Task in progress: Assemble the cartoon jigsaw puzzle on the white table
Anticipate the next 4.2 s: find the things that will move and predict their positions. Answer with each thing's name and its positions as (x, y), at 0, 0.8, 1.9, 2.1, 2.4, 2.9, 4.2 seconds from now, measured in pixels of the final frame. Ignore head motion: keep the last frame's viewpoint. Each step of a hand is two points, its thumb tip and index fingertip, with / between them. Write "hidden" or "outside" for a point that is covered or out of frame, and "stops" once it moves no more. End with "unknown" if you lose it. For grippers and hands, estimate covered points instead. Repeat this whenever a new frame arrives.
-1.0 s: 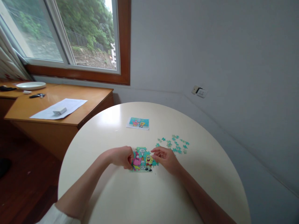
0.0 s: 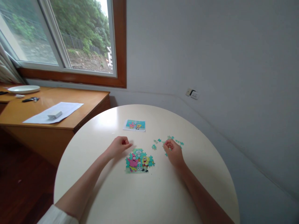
right hand: (164, 144)/(165, 146) (159, 150)/(156, 145) (168, 145)/(168, 143) (167, 146)/(167, 144) (167, 146)/(166, 144) (165, 146)/(164, 145) (186, 145)/(180, 137)

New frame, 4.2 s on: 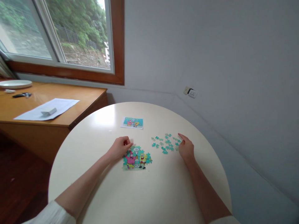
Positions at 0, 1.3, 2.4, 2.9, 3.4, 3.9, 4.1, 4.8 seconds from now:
pale green jigsaw piece: hidden hidden (158, 142) (158, 142) (159, 142) (148, 155) (148, 158) (147, 162)
right hand: (182, 142)/(177, 134) (161, 141)/(158, 136) (156, 145)/(153, 145) (158, 143)/(155, 137) (159, 140)/(159, 138) (148, 156)/(144, 147) (146, 160)/(143, 148) (145, 165)/(142, 159)

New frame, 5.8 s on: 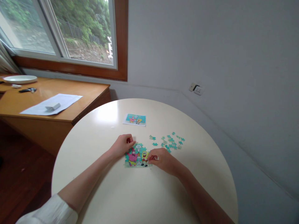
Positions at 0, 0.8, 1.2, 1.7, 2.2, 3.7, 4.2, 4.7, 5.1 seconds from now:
right hand: (149, 161)/(147, 163) (149, 162)/(148, 164) (149, 161)/(149, 164) (148, 162)/(145, 162) (149, 163)/(149, 164) (173, 135)/(174, 137) (175, 135)/(176, 138) (170, 137)/(176, 142) (175, 134)/(180, 143)

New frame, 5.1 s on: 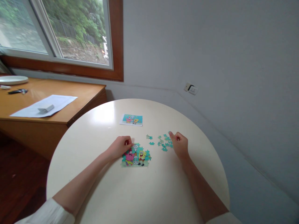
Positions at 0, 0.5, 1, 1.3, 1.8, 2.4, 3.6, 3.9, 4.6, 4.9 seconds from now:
left hand: (133, 144)/(129, 147) (133, 144)/(129, 147) (133, 144)/(129, 147) (133, 144)/(129, 148) (133, 144)/(129, 147) (133, 144)/(129, 147) (130, 136)/(127, 142) (129, 136)/(129, 138) (127, 141)/(125, 141) (126, 141)/(124, 141)
right hand: (170, 132)/(176, 141) (178, 131)/(175, 128) (171, 135)/(170, 133) (166, 140)/(166, 137) (166, 140)/(167, 139) (166, 140)/(168, 139) (161, 139)/(159, 135) (161, 139)/(159, 136) (168, 137)/(163, 134) (163, 141)/(158, 143)

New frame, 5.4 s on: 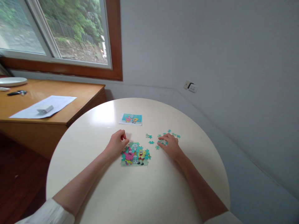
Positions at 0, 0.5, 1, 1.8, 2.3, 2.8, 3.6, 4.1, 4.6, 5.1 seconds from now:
teal jigsaw piece: hidden (161, 143) (160, 142) (147, 144) (142, 147) (141, 148) (130, 137) (127, 136) hidden hidden
left hand: (125, 140)/(124, 140) (127, 136)/(127, 138) (127, 135)/(127, 137) (140, 149)/(142, 141) (143, 151)/(146, 145) (142, 151)/(145, 148) (131, 138)/(132, 135) (131, 135)/(130, 135) (130, 134)/(129, 134) (127, 128)/(126, 129)
right hand: (159, 142)/(159, 140) (158, 143)/(159, 141) (158, 144)/(159, 141) (148, 143)/(148, 143) (144, 147)/(146, 146) (143, 148)/(144, 146) (164, 138)/(160, 134) (181, 141)/(176, 134) stops

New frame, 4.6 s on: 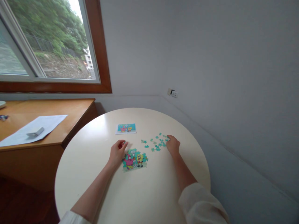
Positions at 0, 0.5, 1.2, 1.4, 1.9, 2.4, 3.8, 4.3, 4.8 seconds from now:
left hand: (128, 142)/(126, 143) (125, 138)/(123, 139) (122, 141)/(122, 137) (123, 141)/(121, 139) (122, 141)/(123, 139) (123, 142)/(123, 139) (124, 142)/(124, 141) stops
right hand: (171, 142)/(167, 136) (172, 142)/(168, 136) (172, 141)/(169, 140) (169, 139)/(167, 140) (158, 143)/(159, 146) (157, 146)/(156, 147) (154, 150)/(153, 148) stops

